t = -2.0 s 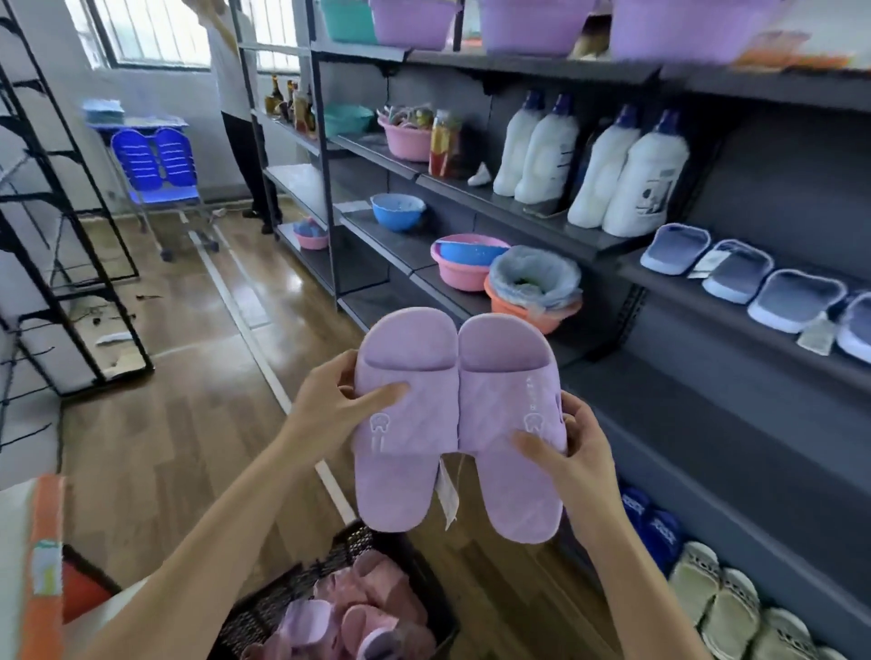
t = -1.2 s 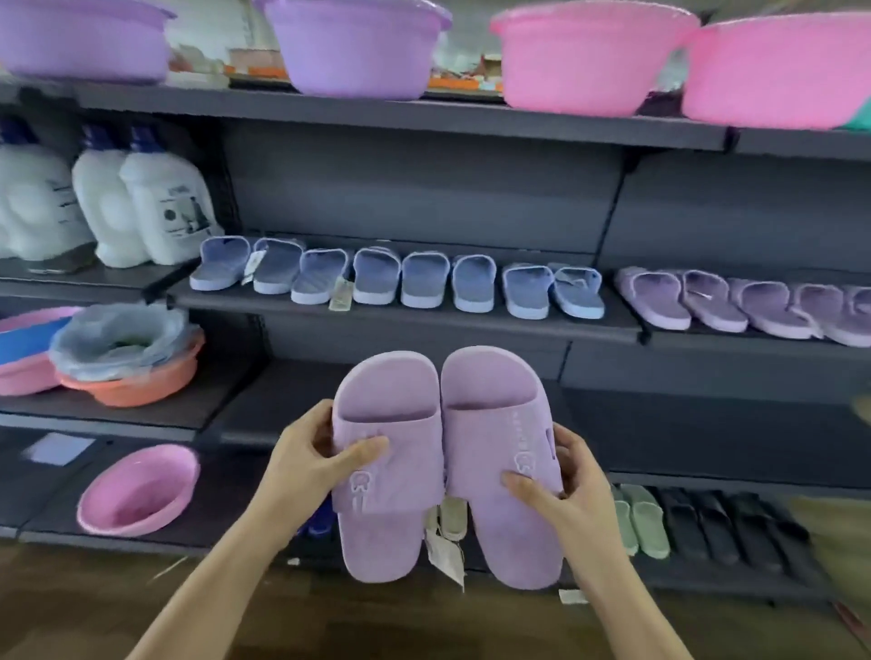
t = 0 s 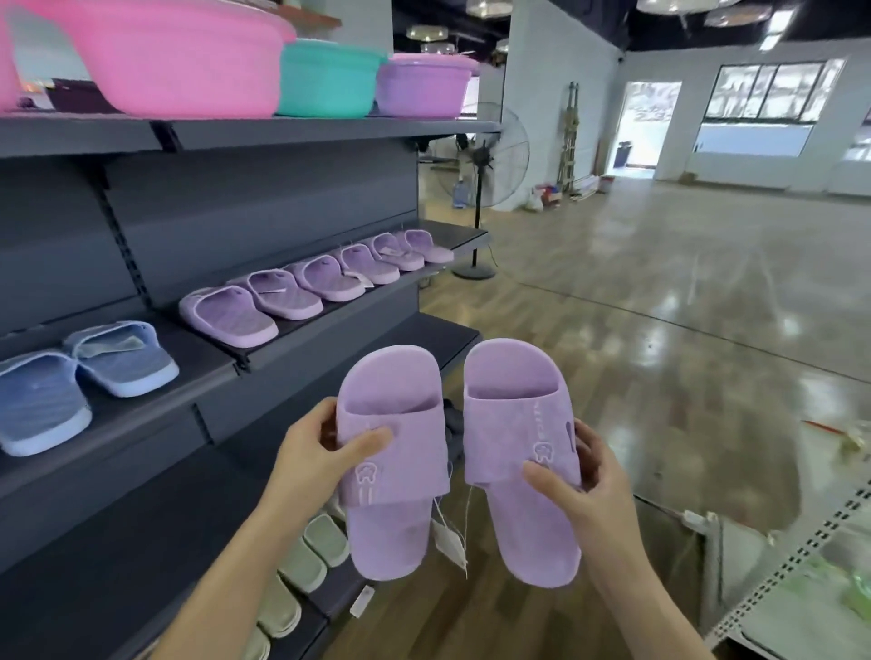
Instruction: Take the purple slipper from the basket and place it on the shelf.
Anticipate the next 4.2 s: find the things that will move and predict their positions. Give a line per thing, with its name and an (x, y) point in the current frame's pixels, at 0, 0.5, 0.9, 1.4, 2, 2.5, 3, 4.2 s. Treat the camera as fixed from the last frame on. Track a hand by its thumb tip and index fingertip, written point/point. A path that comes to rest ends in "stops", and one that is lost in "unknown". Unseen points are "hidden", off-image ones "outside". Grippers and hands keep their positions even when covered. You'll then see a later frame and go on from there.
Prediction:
purple slipper: (392, 460) (508, 397) (524, 340) (523, 284) (508, 257) (479, 244) (443, 238) (447, 235)
purple slipper: (523, 460) (617, 384) (599, 330) (577, 277) (547, 240) (504, 230) (472, 221) (459, 225)
left hand: (394, 437)/(376, 409) (517, 367)/(497, 356) (540, 314)/(518, 310) (537, 263)/(519, 262) (514, 239)/(500, 235) (473, 219)/(462, 219) (428, 204)/(421, 211) (446, 223)/(434, 219)
right hand: (526, 477)/(553, 416) (629, 383)/(637, 353) (612, 324)/(613, 306) (585, 267)/(586, 258) (557, 232)/(549, 224) (512, 221)/(506, 215) (473, 205)/(469, 206) (470, 214)/(460, 208)

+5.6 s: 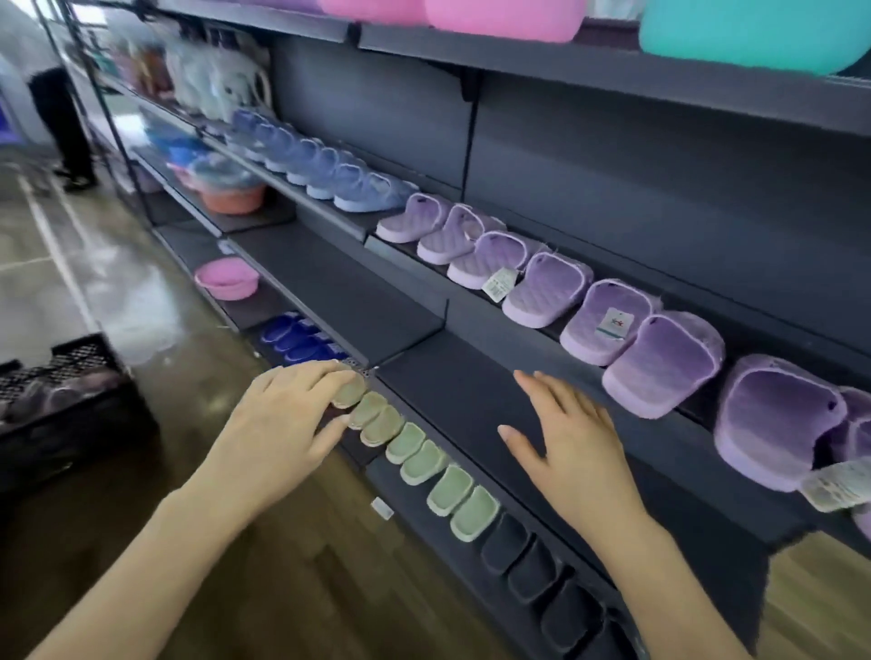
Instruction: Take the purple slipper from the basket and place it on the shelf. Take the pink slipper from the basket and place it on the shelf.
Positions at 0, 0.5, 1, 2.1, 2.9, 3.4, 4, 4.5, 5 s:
purple slipper: hidden hidden hidden (57, 407) (57, 407) (57, 407) (57, 407) (52, 413) (32, 399)
left hand: (339, 424)/(343, 385) (80, 360)/(93, 339) outside outside outside outside outside outside outside
right hand: (502, 422)/(516, 372) (231, 344)/(248, 297) (49, 301)/(63, 267) outside outside outside (6, 335)/(15, 332) (70, 396)/(70, 400) (39, 385)/(45, 386)

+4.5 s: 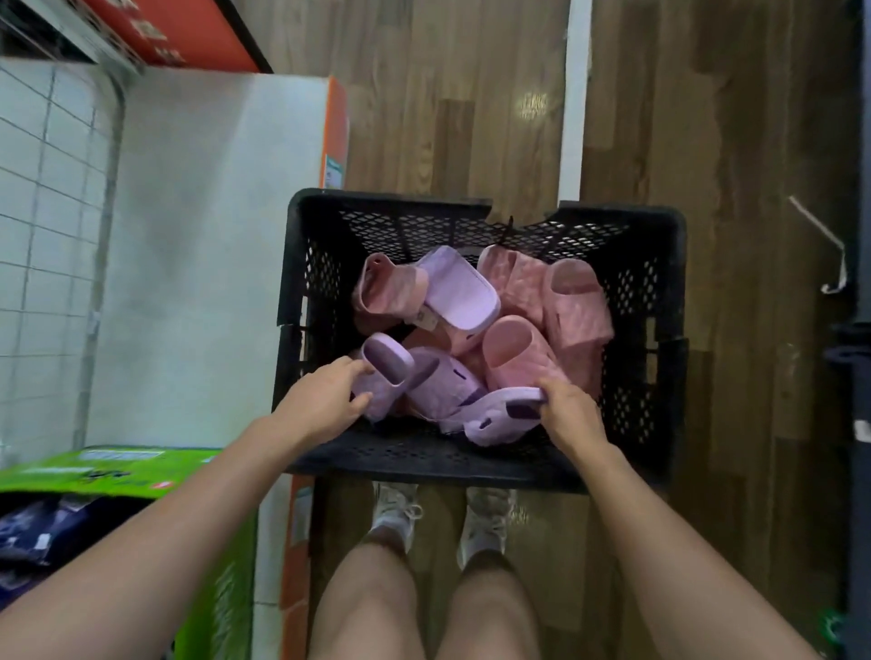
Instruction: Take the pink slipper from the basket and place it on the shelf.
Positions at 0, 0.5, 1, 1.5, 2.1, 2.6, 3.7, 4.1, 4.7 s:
purple slipper: (382, 376) (381, 375) (383, 389) (358, 383) (244, 284) hidden hidden hidden hidden
purple slipper: (498, 415) (490, 395) (477, 378) (492, 392) (842, 347) hidden hidden hidden hidden
left hand: (373, 387)/(375, 357) (369, 360)/(357, 326) (383, 359)/(378, 352) (325, 361)/(333, 350) unknown
right hand: (545, 403)/(536, 398) (516, 361)/(522, 360) (505, 342)/(502, 334) (530, 357)/(520, 345) outside unknown

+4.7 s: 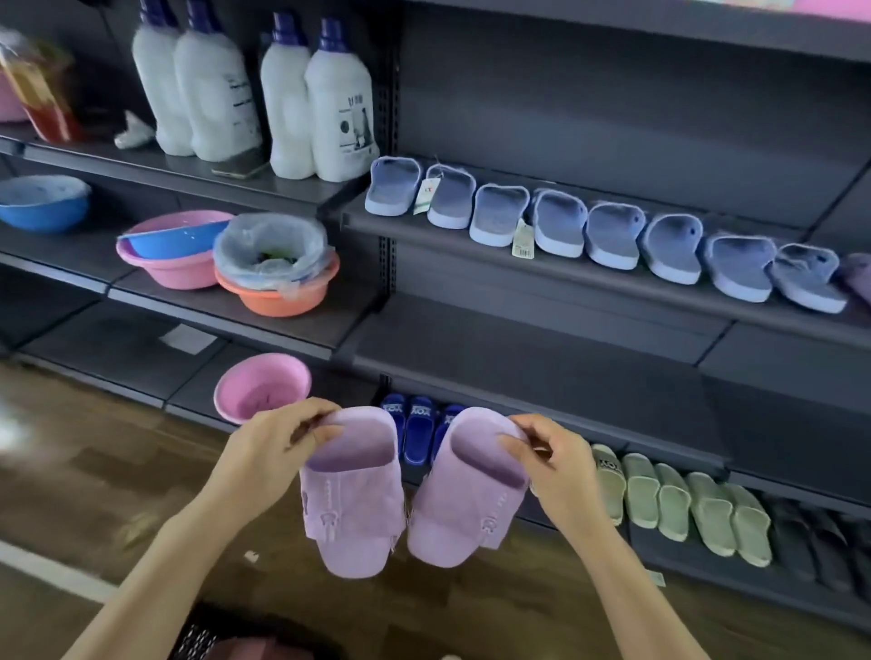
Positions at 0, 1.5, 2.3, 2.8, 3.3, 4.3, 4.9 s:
purple slipper: (352, 491) (374, 358) (395, 346) (391, 335) stops
purple slipper: (468, 487) (438, 365) (439, 366) (433, 352) stops
left hand: (332, 425)/(339, 406) (347, 308)/(353, 310) (398, 295)/(400, 293) (382, 315)/(385, 310) (347, 290)/(350, 278) (375, 417)/(350, 405) outside
right hand: (503, 435)/(499, 421) (454, 318)/(456, 317) (448, 310)/(450, 310) (433, 327)/(436, 321) (421, 309)/(420, 295) (477, 364)/(455, 350) (304, 605)/(258, 571)

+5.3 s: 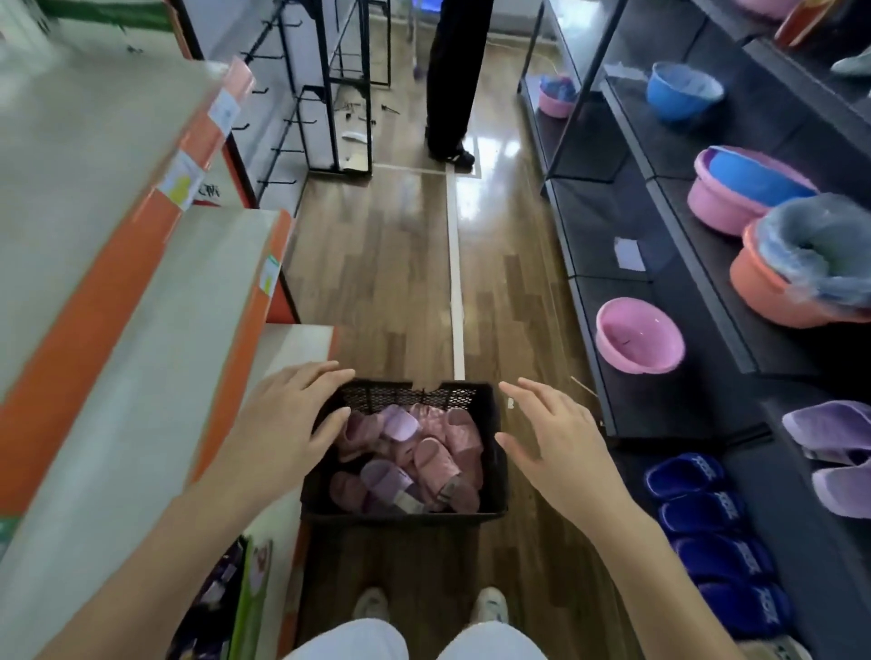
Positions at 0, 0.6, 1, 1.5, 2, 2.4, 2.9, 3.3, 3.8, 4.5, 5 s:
purple slipper: (397, 422) (397, 422) (397, 422) (397, 422) (399, 424) (417, 440) (410, 458) (387, 466) (346, 468) (344, 472) (347, 445)
purple slipper: (389, 483) (389, 483) (389, 483) (389, 483) (389, 483) (389, 483) (389, 483) (389, 483) (389, 483) (384, 485) (403, 432)
left hand: (348, 405)/(349, 378) (351, 394)/(345, 381) (373, 408)/(372, 397) (399, 437)/(395, 431) (403, 434)/(403, 439) (407, 456)/(415, 453) (411, 434)/(407, 442) (393, 440)/(386, 448) (352, 446)/(353, 453) (347, 450)/(349, 454) (351, 420)/(355, 425)
right hand: (497, 427)/(498, 376) (454, 403)/(450, 375) (446, 407)/(442, 389) (437, 444)/(440, 431) (431, 445)/(433, 433) (417, 431)/(411, 436) (409, 470)/(403, 458) (409, 461)/(406, 453) (404, 466)/(408, 457) (397, 494)/(401, 481) (403, 438)/(415, 431)

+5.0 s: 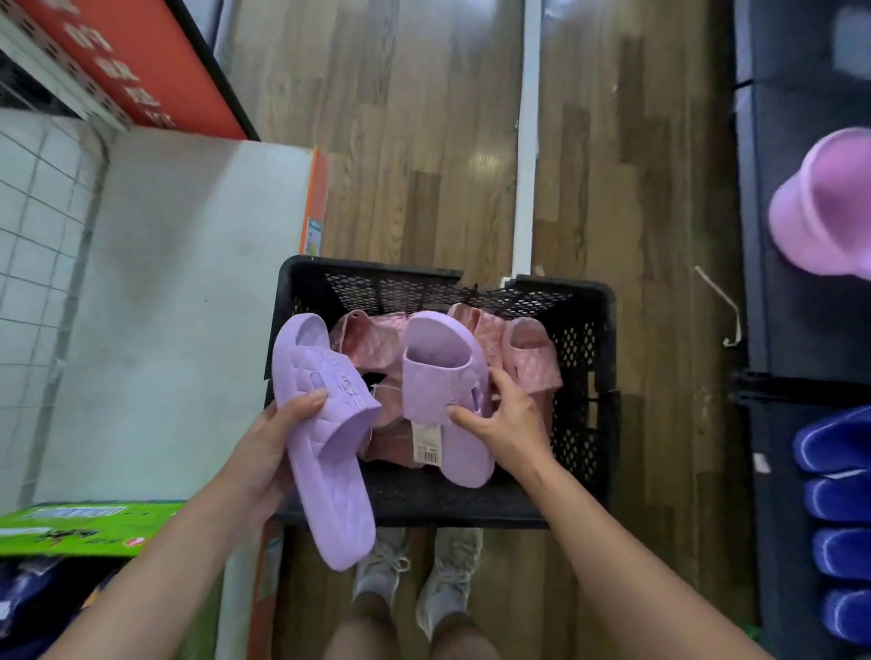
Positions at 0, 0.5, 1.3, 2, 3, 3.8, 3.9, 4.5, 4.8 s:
purple slipper: (324, 435) hidden hidden hidden hidden outside outside outside hidden
purple slipper: (446, 395) hidden hidden hidden hidden outside outside outside hidden
right hand: (447, 409)/(471, 390) (715, 379)/(785, 283) unknown

